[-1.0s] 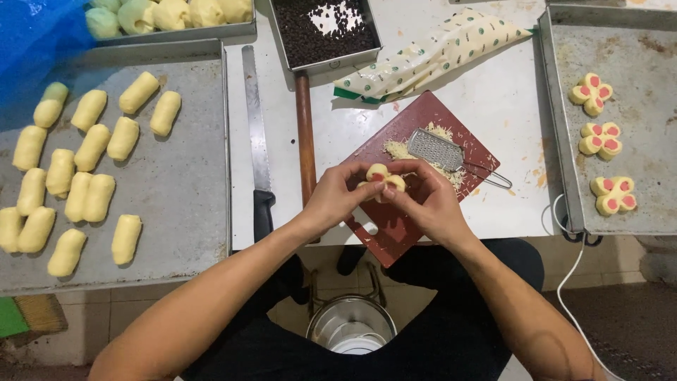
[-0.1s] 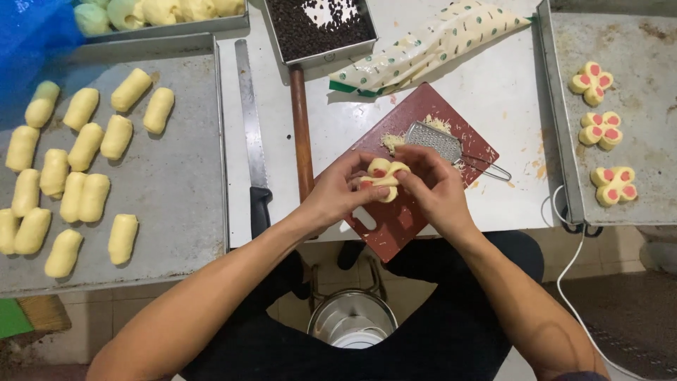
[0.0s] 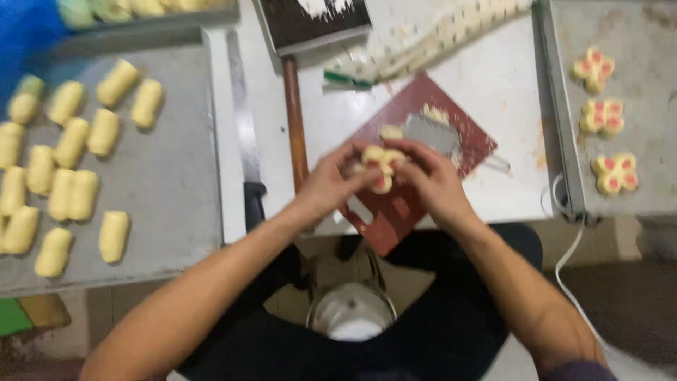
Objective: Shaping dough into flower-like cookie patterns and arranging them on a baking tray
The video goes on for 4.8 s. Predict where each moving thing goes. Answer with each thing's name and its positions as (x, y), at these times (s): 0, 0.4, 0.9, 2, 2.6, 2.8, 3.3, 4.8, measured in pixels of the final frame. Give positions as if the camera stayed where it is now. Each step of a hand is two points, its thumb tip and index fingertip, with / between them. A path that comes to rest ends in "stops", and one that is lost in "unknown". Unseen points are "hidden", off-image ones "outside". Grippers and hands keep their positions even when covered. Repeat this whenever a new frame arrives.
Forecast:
flower-shaped dough piece with pink centers: (381, 167) (381, 162) (391, 178) (485, 199) (608, 9) (582, 11) stops
left hand: (386, 173)/(378, 149) (386, 164)/(380, 150) (386, 181)/(382, 162) (379, 236)/(385, 187) (284, 207)/(284, 181) (286, 211)/(284, 176) (274, 232)/(269, 179) (291, 203)/(282, 165)
right hand: (393, 155)/(389, 137) (386, 161)/(379, 149) (401, 180)/(388, 166) (491, 198)/(483, 186) (600, 1)/(606, 7) (574, 6)/(589, 17) outside (599, 52)/(595, 16)

